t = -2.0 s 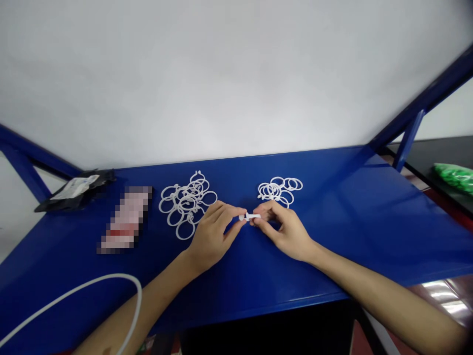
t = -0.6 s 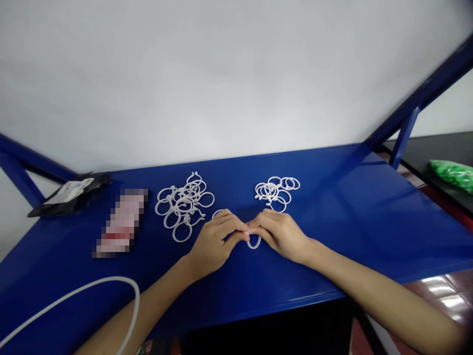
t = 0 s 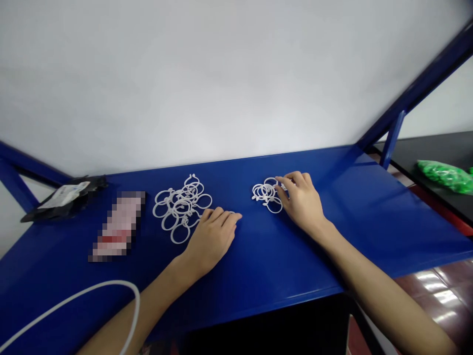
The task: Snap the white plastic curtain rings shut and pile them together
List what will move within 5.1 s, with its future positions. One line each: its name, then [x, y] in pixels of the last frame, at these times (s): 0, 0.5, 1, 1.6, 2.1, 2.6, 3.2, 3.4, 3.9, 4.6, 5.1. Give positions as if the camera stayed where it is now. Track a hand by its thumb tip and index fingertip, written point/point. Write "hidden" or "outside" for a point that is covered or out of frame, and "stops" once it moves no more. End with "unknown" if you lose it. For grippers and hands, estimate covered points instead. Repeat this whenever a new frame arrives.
white plastic curtain ring: [230, 215] [239, 218] [243, 229] [247, 220] [282, 190] hidden hidden hidden hidden hidden hidden
white plastic curtain ring: [204, 201] [204, 201] [204, 201] [204, 201] [221, 202] [249, 229] [247, 226] [248, 229] [237, 223] [244, 230] [245, 235]
left hand: [234, 223]/[242, 218] [239, 224]/[240, 212] [239, 225]/[243, 233] [238, 221]/[240, 214] [223, 209]/[223, 212] [245, 240]/[250, 243] [241, 223]/[242, 224] [244, 227]/[245, 226] [232, 215]/[234, 215] [242, 226]/[245, 227] [242, 230]/[249, 235]
right hand: [279, 185]/[274, 179] [252, 224]/[246, 218] [252, 229]/[246, 231] [251, 222]/[248, 222] [275, 189]/[274, 184] [249, 218]/[247, 215] [248, 223]/[247, 221] [246, 227]/[249, 225] [246, 225]/[249, 220] [250, 228]/[250, 234] [254, 232]/[251, 242]

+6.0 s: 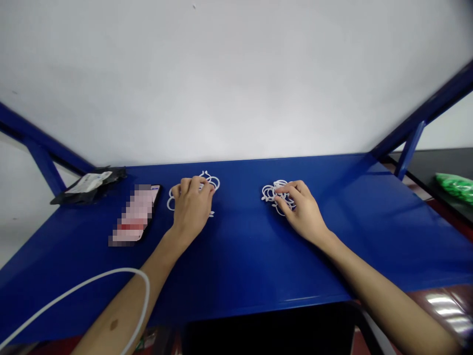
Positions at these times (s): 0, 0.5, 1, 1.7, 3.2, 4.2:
white plastic curtain ring: [211, 183] [258, 222] [255, 226] [255, 234] hidden hidden
white plastic curtain ring: hidden [211, 187] [211, 187] [211, 187] [258, 221] [255, 227]
left hand: [214, 189]/[215, 192] [253, 232]/[253, 230] [251, 223]/[252, 228] [252, 231]/[249, 239] [251, 228]/[256, 230] [245, 222]/[250, 232]
right hand: [278, 196]/[275, 193] [261, 219]/[259, 212] [260, 229]/[255, 229] [259, 233]/[260, 240] [262, 219]/[254, 210] [262, 225]/[262, 233]

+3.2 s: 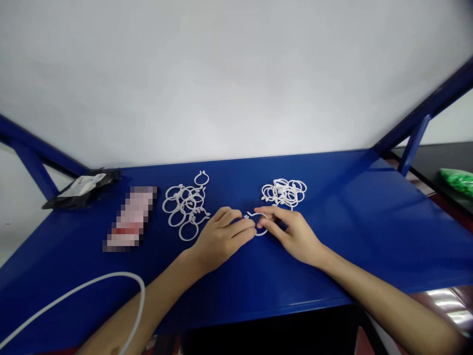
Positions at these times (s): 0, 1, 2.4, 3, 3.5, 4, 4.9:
white plastic curtain ring: [201, 179] [201, 179] [215, 189] [250, 212] [254, 218] [255, 227] [259, 227]
left hand: [251, 230]/[255, 233] [244, 224]/[249, 233] [219, 195]/[224, 191] [251, 228]/[255, 232] [247, 215]/[250, 218] [249, 220]/[246, 237] [250, 224]/[245, 237]
right hand: [262, 220]/[254, 211] [263, 227]/[262, 235] [267, 212]/[265, 207] [257, 221]/[257, 226] [261, 222]/[257, 223] [262, 223]/[261, 228] [260, 226]/[255, 227]

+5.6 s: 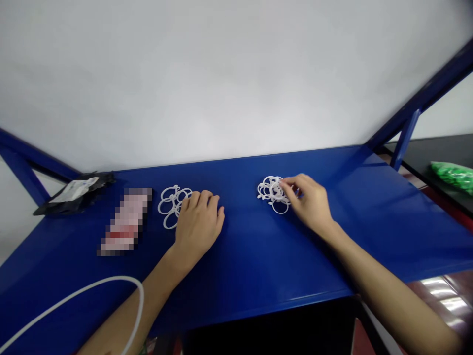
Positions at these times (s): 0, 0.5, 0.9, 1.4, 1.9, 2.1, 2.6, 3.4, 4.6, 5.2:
white plastic curtain ring: [208, 201] [210, 199] [248, 218] [256, 224] [255, 219] [254, 220] [252, 224] [255, 225] [285, 191] hidden
white plastic curtain ring: [171, 221] [171, 221] [171, 221] [171, 221] [171, 221] [171, 221] [171, 221] [171, 221] [177, 218] [242, 224]
left hand: [222, 206]/[221, 200] [214, 207]/[220, 203] [249, 230]/[250, 233] [244, 218]/[245, 212] [245, 217]/[249, 227] [244, 217]/[248, 226] [246, 220]/[251, 224] [249, 222]/[252, 226] [214, 212]/[216, 208] [240, 231]/[246, 223]
right hand: [283, 185]/[281, 187] [292, 177]/[289, 175] [260, 211]/[256, 211] [258, 217]/[248, 211] [262, 217]/[251, 202] [259, 221]/[249, 209] [259, 225]/[246, 222] [260, 224]/[250, 221] [279, 189]/[282, 183] [253, 233]/[247, 217]

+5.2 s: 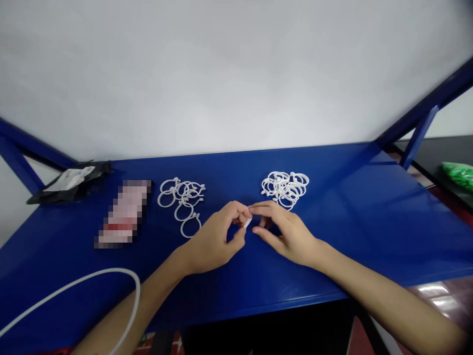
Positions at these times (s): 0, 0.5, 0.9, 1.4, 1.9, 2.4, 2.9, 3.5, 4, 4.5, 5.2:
white plastic curtain ring: [246, 221] [256, 215] [255, 222] [264, 215] [304, 182] hidden hidden hidden hidden hidden hidden
white plastic curtain ring: hidden hidden hidden hidden hidden [236, 205] [253, 220] [254, 217] [253, 215] [254, 221] [261, 211]
white plastic curtain ring: hidden hidden hidden hidden hidden hidden hidden [240, 234] [243, 234] [242, 238] [229, 238]
left hand: [244, 228]/[249, 220] [246, 211]/[246, 211] [245, 216]/[250, 224] [246, 215]/[240, 205] [206, 193]/[207, 187] [233, 208]/[237, 204] [245, 221]/[249, 219] [247, 218]/[249, 223] [237, 225]/[256, 219] [245, 219]/[252, 223] [238, 212]/[241, 209]
right hand: [257, 230]/[251, 214] [258, 222]/[253, 209] [260, 222]/[254, 224] [264, 214]/[258, 212] [294, 176]/[295, 173] [263, 216]/[255, 204] [257, 222]/[252, 218] [257, 221]/[257, 220] [257, 218]/[257, 218] [263, 222]/[256, 218] [264, 214]/[259, 211]

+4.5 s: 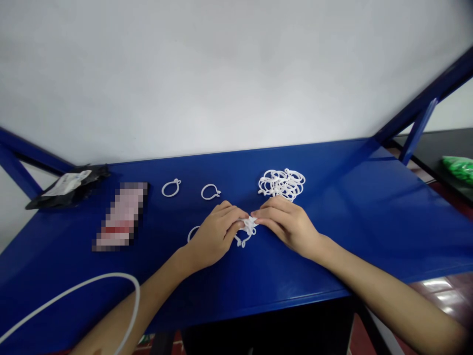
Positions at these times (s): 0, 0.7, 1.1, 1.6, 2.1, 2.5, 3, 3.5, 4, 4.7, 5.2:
white plastic curtain ring: [251, 221] [258, 211] [256, 220] [251, 227] [252, 221] [275, 197] hidden hidden hidden hidden hidden
white plastic curtain ring: hidden hidden hidden hidden hidden hidden hidden [251, 224] [252, 216] [252, 230] [269, 205]
white plastic curtain ring: [239, 238] [227, 239] hidden hidden hidden [225, 247] stops
left hand: [242, 219]/[248, 223] [235, 212]/[239, 209] [246, 221]/[250, 215] [245, 222]/[249, 230] [247, 220]/[247, 219] [230, 212]/[229, 209] [229, 210]/[226, 211] [245, 220]/[247, 216] [243, 215]/[244, 216] [246, 224]/[247, 238] [229, 214]/[230, 212]
right hand: [260, 222]/[252, 218] [261, 214]/[256, 211] [258, 218]/[256, 216] [259, 227]/[255, 232] [257, 223]/[256, 224] [269, 201]/[266, 196] [260, 213]/[256, 208] [254, 223]/[252, 215] [262, 214]/[252, 217] [258, 231]/[254, 236] [268, 207]/[266, 207]

